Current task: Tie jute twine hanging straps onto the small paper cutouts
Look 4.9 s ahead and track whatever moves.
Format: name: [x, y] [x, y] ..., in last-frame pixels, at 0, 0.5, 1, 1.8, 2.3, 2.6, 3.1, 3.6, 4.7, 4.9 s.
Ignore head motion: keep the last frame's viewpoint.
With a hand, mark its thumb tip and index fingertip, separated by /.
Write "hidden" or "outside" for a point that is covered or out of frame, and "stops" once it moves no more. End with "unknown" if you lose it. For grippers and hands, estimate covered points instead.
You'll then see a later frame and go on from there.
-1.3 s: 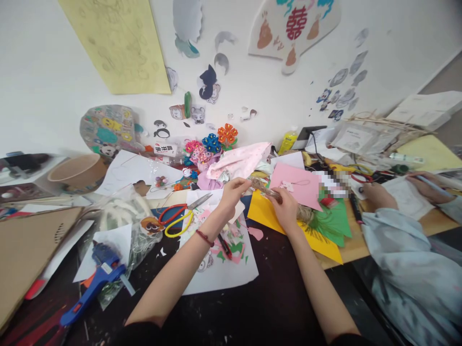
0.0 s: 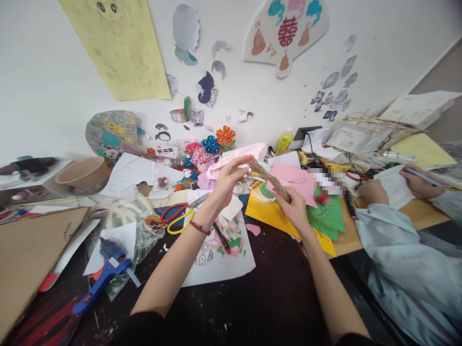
bundle of jute twine: [276, 185] [288, 197] [296, 191] [288, 194] [301, 186] [278, 205] [293, 205] [297, 211] [303, 210] [303, 210]
left hand: [251, 170]/[253, 160] [275, 187]/[273, 176] [278, 211]/[274, 216] [262, 223]/[260, 234] [233, 209]/[234, 215] [214, 187]/[214, 193] [197, 204]/[197, 211] [178, 213]/[179, 218] [160, 218]/[161, 222] [160, 231]/[164, 235]
right hand: [274, 193]/[275, 192] [288, 177]/[277, 185] [306, 166]/[292, 170] [295, 180]/[295, 180] [298, 179]/[297, 181] [278, 193]/[275, 187] [282, 192]/[283, 184] [293, 198]/[303, 189] [267, 204]/[268, 210] [267, 204]/[266, 209]

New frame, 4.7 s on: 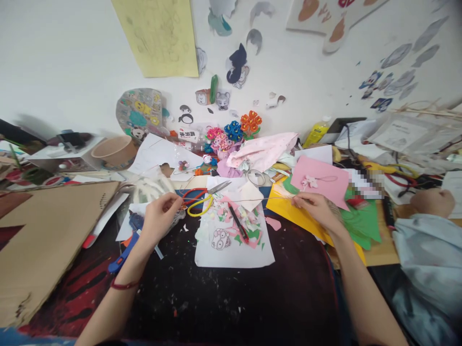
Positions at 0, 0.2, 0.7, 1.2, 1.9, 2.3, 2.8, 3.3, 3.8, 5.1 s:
scissors with red and yellow handles: [204, 197] [204, 197] [207, 196] [231, 186] [263, 203] [264, 203] [235, 190] [203, 192] [190, 197] [190, 197]
short length of jute twine: hidden hidden hidden hidden hidden hidden hidden hidden [262, 191] [222, 185]
left hand: [184, 199]/[184, 203] [184, 211]/[186, 216] [205, 200]/[201, 196] [227, 195]/[219, 182] [255, 211]/[254, 197] [253, 204]/[253, 200] [233, 190]/[227, 184] [199, 190]/[199, 190] [257, 200]/[255, 209] [189, 180]/[186, 177]
right hand: [294, 198]/[293, 205] [294, 199]/[291, 204] [293, 198]/[289, 203] [294, 197]/[290, 201] [294, 199]/[294, 205] [291, 200]/[291, 204] [295, 194]/[291, 195] [265, 203]/[264, 206] [274, 177]/[271, 179] [257, 184]/[256, 180]

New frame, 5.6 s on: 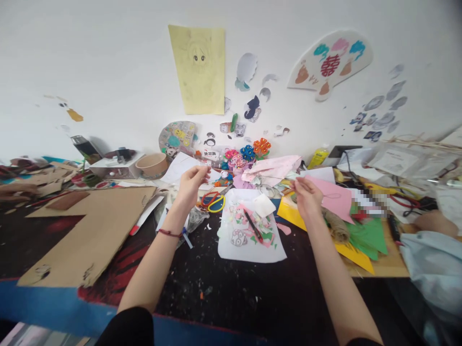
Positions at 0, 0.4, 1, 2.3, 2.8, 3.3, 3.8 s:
short length of jute twine: [253, 180] [241, 189] [254, 153] [250, 151] [259, 156] [265, 161] [270, 165]
left hand: [208, 168]/[210, 172] [230, 163]/[232, 171] [237, 130]/[242, 136] [221, 133]/[231, 142] [261, 156]/[261, 157] [262, 161]/[264, 165] [263, 162]/[262, 170]
right hand: [294, 182]/[296, 180] [275, 197]/[273, 189] [244, 168]/[242, 166] [264, 157]/[260, 155] [263, 159]/[259, 159] [272, 160]/[268, 164] [277, 163]/[275, 174]

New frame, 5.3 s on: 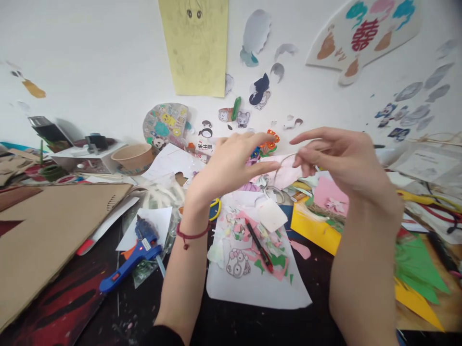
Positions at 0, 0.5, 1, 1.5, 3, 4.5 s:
short length of jute twine: [279, 168] [292, 149] [299, 143] [312, 146] [292, 156] [231, 186]
left hand: [279, 163]/[279, 145] [309, 142]/[287, 150] [302, 140]/[285, 146] [285, 170]/[270, 187] [295, 122]/[276, 151] [238, 97]/[242, 116]
right hand: [297, 151]/[293, 143] [304, 158]/[312, 135] [314, 139]/[323, 138] [403, 104]/[414, 107] [327, 142]/[318, 139] unknown

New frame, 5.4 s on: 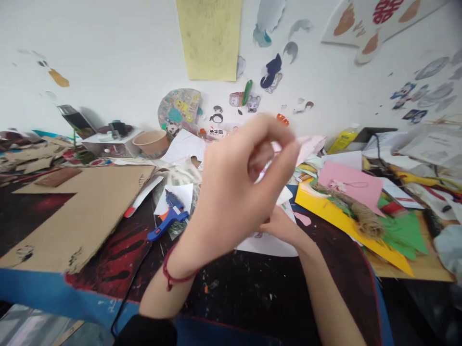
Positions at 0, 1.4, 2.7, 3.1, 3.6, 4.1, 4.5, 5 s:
left hand: [288, 152]/[288, 164] [255, 213]/[256, 215] [253, 211]/[255, 213] [253, 212]/[254, 212] [253, 212]/[255, 212] [252, 210]/[254, 211] stops
right hand: [248, 225]/[256, 222] [259, 214]/[262, 210] stops

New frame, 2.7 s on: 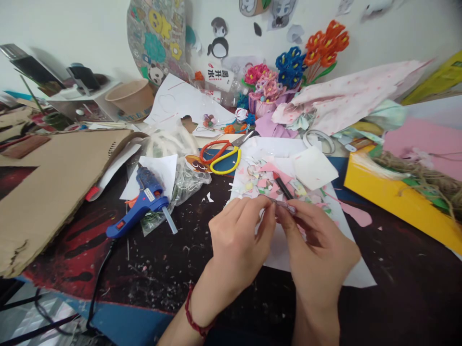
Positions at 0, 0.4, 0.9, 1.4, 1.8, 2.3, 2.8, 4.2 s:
short length of jute twine: hidden hidden hidden hidden hidden hidden [260, 273] [237, 322]
small cartoon paper cutout: [277, 209] [277, 210] [279, 209] [275, 209] [279, 208] [278, 209] [279, 209] [277, 233]
left hand: [269, 205]/[273, 208] [270, 205]/[272, 206] [270, 205]/[273, 207] [267, 203]/[271, 205] [271, 205]/[275, 203] [267, 202]/[269, 200] [264, 203]/[266, 204] [267, 215]/[265, 221]
right hand: [278, 210]/[282, 204] [279, 209]/[281, 203] [280, 209]/[282, 203] [277, 210]/[277, 203] [280, 210]/[282, 203] [278, 211]/[281, 204] [279, 211]/[276, 202] [285, 218]/[283, 209]

